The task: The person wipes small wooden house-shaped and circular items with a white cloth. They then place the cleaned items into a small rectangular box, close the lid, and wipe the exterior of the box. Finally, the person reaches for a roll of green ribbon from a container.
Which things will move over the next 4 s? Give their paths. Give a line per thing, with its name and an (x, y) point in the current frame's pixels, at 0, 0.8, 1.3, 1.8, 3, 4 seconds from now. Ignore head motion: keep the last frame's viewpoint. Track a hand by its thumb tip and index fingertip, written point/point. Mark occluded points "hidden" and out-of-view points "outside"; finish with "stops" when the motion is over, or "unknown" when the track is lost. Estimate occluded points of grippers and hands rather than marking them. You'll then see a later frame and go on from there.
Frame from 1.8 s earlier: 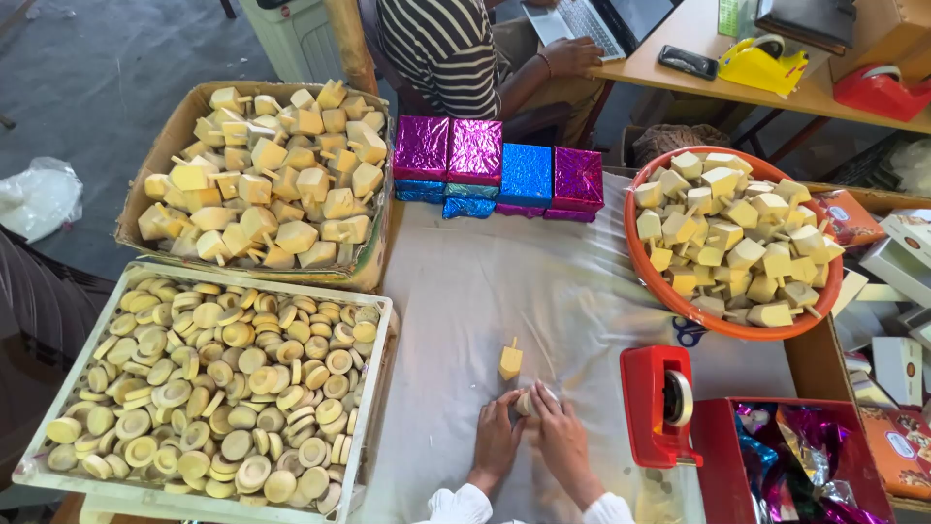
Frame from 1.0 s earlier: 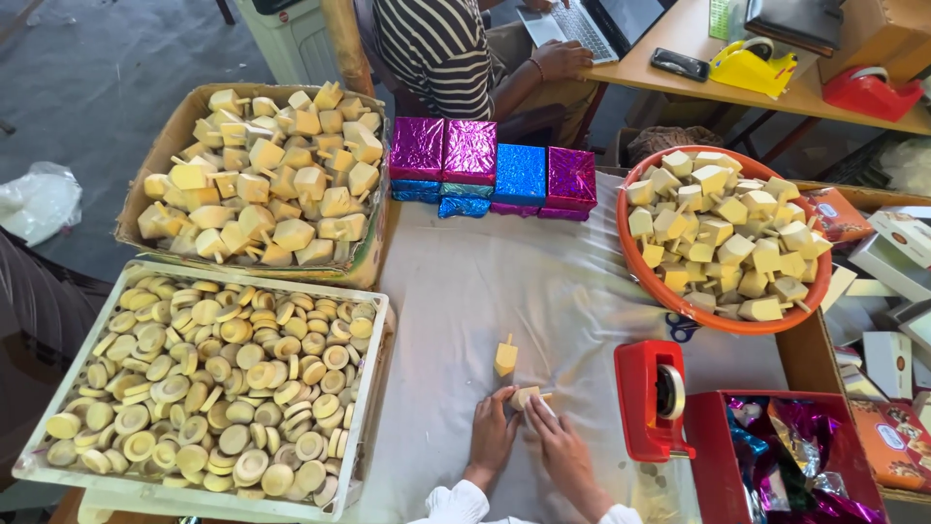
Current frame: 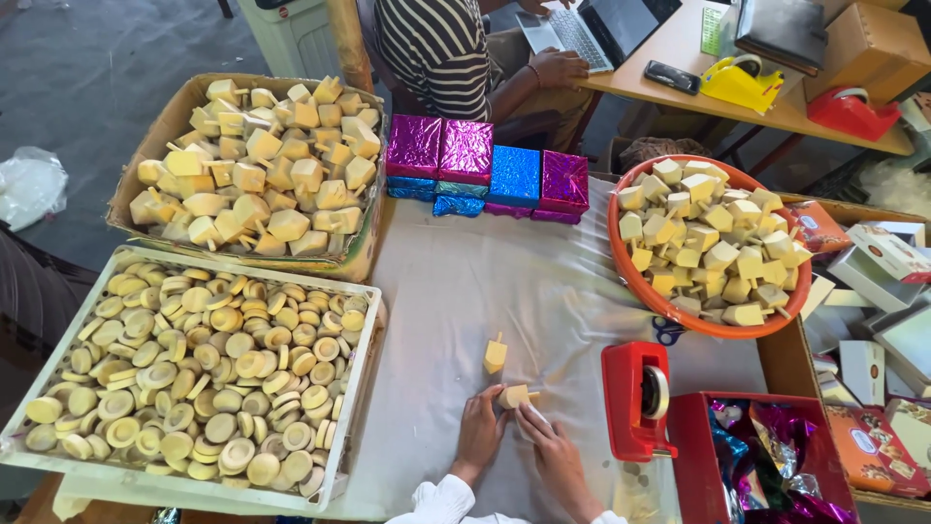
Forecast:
small white cloth: (529, 412) (543, 402) (531, 390) (523, 395) (522, 385) (526, 394)
left hand: (509, 411)/(499, 386) (515, 416)/(506, 405) (527, 414)/(505, 396) stops
right hand: (538, 448)/(517, 411) (549, 412)/(544, 394) (533, 418)/(527, 389) (530, 431)/(519, 399) (530, 406)/(523, 378) (527, 430)/(517, 395)

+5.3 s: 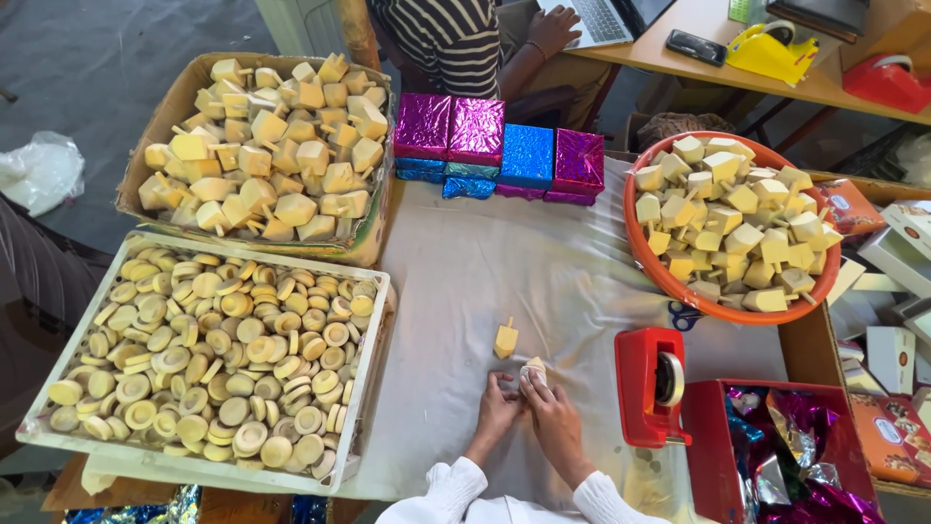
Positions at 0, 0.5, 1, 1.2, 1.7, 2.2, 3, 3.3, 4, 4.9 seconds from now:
small white cloth: (531, 373) (535, 367) (526, 361) (529, 363) (534, 354) (531, 373) (532, 360) (538, 373) (536, 369) (533, 366)
right hand: (535, 408)/(523, 377) (535, 405)/(524, 370) (534, 374)/(527, 352) (535, 393)/(526, 361) (537, 351)/(532, 345) (537, 403)/(527, 375) (539, 370)/(533, 352) (539, 401)/(530, 374) (539, 379)/(538, 360) (536, 391)/(532, 366)

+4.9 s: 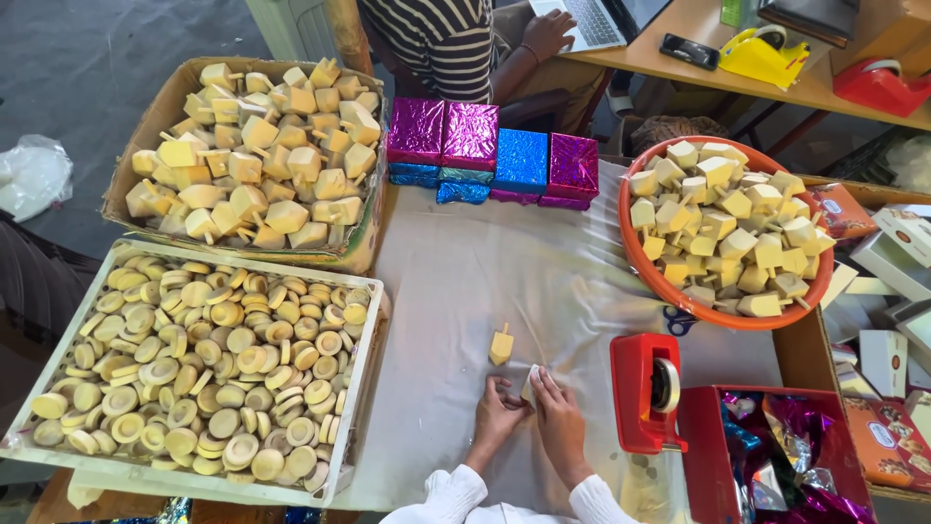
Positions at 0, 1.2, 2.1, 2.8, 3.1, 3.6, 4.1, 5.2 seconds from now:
house-shaped wooden spinning top: (529, 390) (527, 389) (527, 388) (528, 383) (520, 386) (527, 389) (456, 324) (457, 338)
house-shaped wooden spinning top: (500, 346) (500, 346) (500, 346) (500, 346) (500, 346) (500, 346) (500, 346) (524, 354)
small white cloth: (534, 374) (534, 373) (531, 373) (537, 375) (523, 375) (543, 373) (561, 380) (561, 381)
left hand: (533, 405)/(508, 385) (528, 403)/(506, 384) (527, 402)/(506, 383) (528, 400)/(506, 383) (529, 403)/(504, 384) (523, 409)/(505, 387) (467, 335)/(443, 319) (523, 375)/(512, 365)
right hand: (537, 399)/(533, 374) (537, 390)/(536, 370) (537, 379)/(534, 361) (544, 385)/(540, 363) (527, 392)/(521, 372) (548, 368)/(546, 359) (565, 367)/(560, 360) (566, 370)/(561, 362)

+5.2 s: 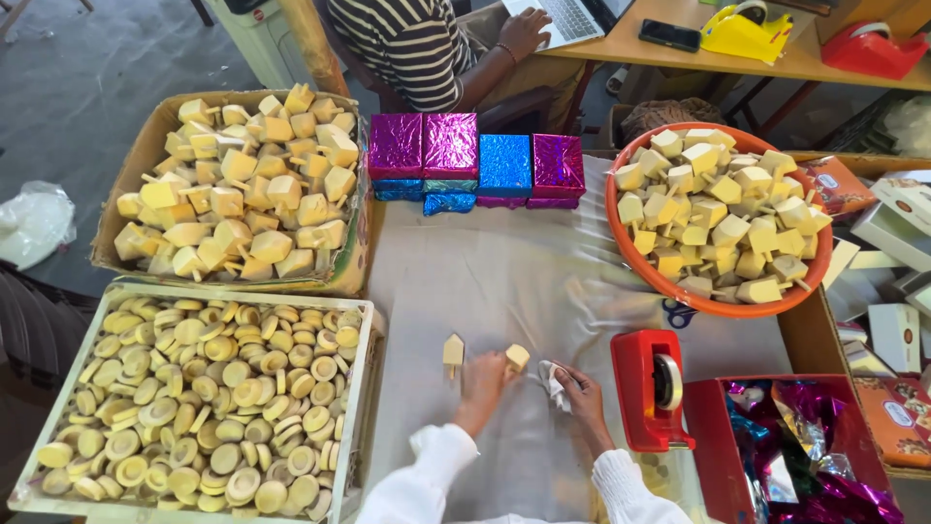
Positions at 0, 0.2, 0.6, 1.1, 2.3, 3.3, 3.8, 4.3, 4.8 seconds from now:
house-shaped wooden spinning top: (515, 357) (527, 385) (522, 394) (519, 390) (519, 388) (521, 390) (517, 387) (513, 385) (521, 385)
small white cloth: (553, 381) (555, 377) (526, 381) (521, 375) (522, 382) (523, 383) (522, 377) (511, 370) (533, 374)
left hand: (514, 379)/(503, 369) (517, 399)/(509, 395) (521, 407)/(524, 415) (519, 405)/(523, 410) (515, 402)/(520, 406) (517, 403)/(518, 405) (517, 403)/(524, 409) (512, 398)/(518, 405) (518, 404)/(519, 403)
right hand: (558, 371)/(553, 363) (561, 371)/(562, 360) (530, 386)/(529, 372) (527, 393)/(521, 368) (524, 410)/(516, 384) (523, 410)/(515, 385) (526, 381)/(523, 363) (517, 380)/(511, 363) (537, 398)/(532, 376)

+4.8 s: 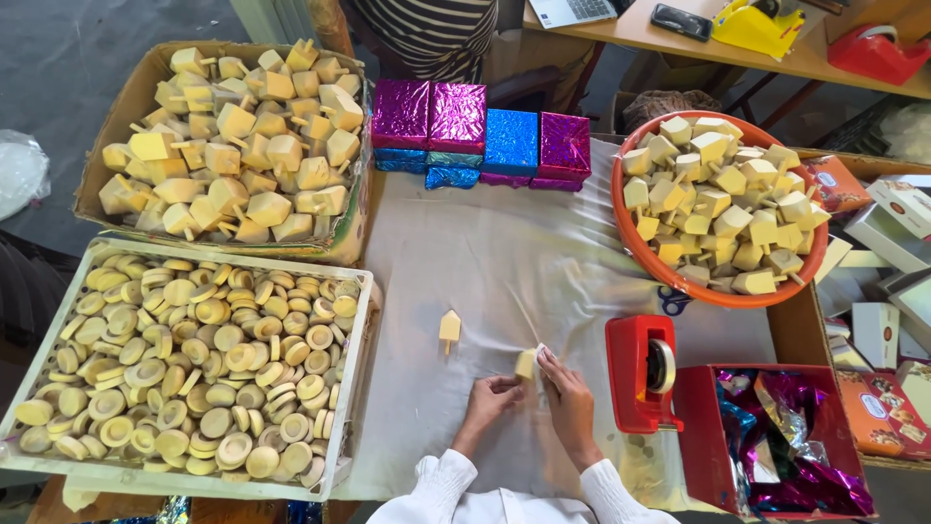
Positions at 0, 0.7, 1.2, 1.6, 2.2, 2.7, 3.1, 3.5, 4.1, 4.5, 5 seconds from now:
house-shaped wooden spinning top: (525, 365) (532, 373) (522, 369) (525, 368) (533, 374) (517, 355) (529, 358) (523, 353) (513, 363) (510, 373) (500, 345)
small white cloth: (541, 354) (538, 366) (532, 358) (529, 353) (546, 360) (545, 368) (552, 365) (539, 381) (536, 386) (542, 389) (551, 387)
left hand: (521, 384)/(522, 383) (525, 392)/(524, 386) (524, 388)/(527, 392) (525, 386)/(524, 388) (524, 388)/(525, 384) (520, 378)/(524, 382) (535, 382)/(532, 379) (525, 379)/(525, 375) (542, 414)/(522, 392) (528, 383)/(510, 377) (513, 362)/(512, 335)
right hand: (545, 378)/(541, 356) (534, 390)/(529, 365) (536, 368)/(533, 349) (533, 355)/(530, 337) (555, 353)/(550, 351) (553, 354)/(544, 356) (552, 360)/(539, 361) (541, 371)/(531, 367) (530, 382)/(523, 377) (533, 387)/(537, 377) (550, 381)/(547, 374)

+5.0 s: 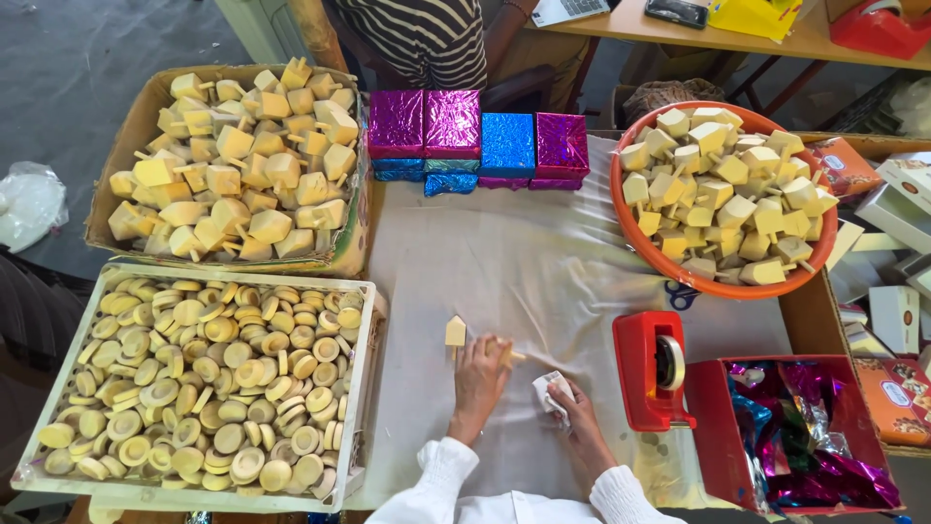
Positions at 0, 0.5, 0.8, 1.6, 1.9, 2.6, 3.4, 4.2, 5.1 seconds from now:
house-shaped wooden spinning top: (500, 351) (483, 333) stops
round wooden disc: hidden hidden hidden hidden hidden (253, 348) (269, 382) (319, 399) (323, 393)
left hand: (512, 368)/(509, 341) (481, 347)/(485, 317) (499, 343)/(482, 310) (503, 372)/(487, 348) (465, 443)/(464, 434) (304, 353)/(293, 337) (290, 376)/(260, 368) (335, 401)/(297, 387) (338, 414)/(323, 389)

